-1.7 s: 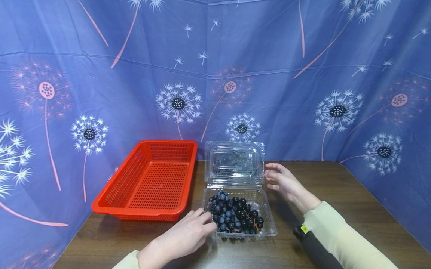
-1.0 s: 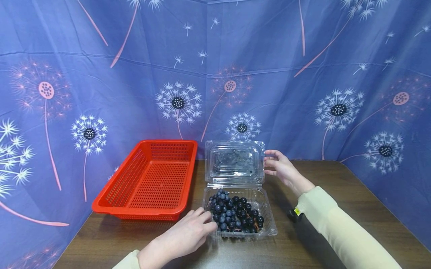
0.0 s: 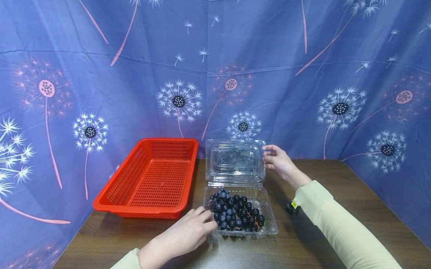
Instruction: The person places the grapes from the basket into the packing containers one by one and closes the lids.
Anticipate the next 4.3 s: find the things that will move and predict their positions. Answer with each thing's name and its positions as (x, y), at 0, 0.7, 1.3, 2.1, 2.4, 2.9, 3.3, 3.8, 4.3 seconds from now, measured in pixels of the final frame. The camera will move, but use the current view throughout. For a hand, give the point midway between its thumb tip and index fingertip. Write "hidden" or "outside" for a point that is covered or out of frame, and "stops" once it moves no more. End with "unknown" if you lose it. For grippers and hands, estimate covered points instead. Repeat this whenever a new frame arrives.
right hand: (268, 154) (270, 157) (271, 158) (273, 161) (274, 162) (275, 165) (276, 167) (277, 171) (278, 175)

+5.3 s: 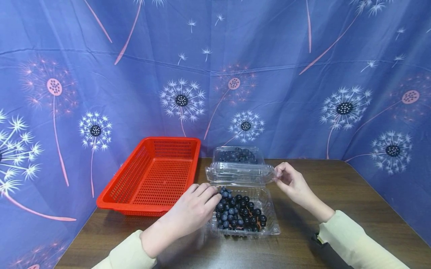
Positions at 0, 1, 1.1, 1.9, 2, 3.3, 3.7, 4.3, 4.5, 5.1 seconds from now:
left hand: (220, 202) (229, 181) (230, 180) (232, 182) (232, 183) (232, 193) (233, 199) (234, 206) (233, 209) (233, 218)
right hand: (282, 180) (283, 185) (283, 185) (281, 186) (282, 186) (282, 186) (283, 191) (283, 197) (283, 200) (283, 206)

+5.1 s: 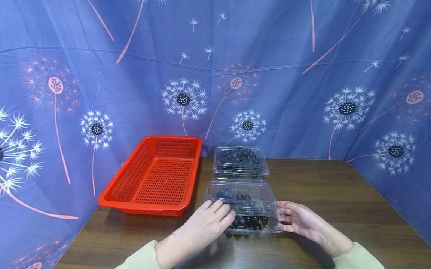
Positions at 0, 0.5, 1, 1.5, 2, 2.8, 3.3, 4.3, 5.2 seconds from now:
left hand: (235, 219) (234, 225) (234, 230) (234, 234) (237, 238) (229, 236) (216, 233) (205, 230) (211, 225)
right hand: (285, 206) (285, 210) (286, 215) (284, 219) (283, 221) stops

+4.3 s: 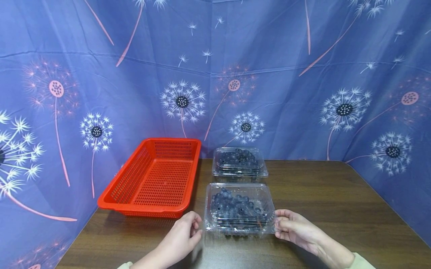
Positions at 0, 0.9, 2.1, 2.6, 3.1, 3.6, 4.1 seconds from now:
left hand: (204, 230) (210, 226) (212, 225) stops

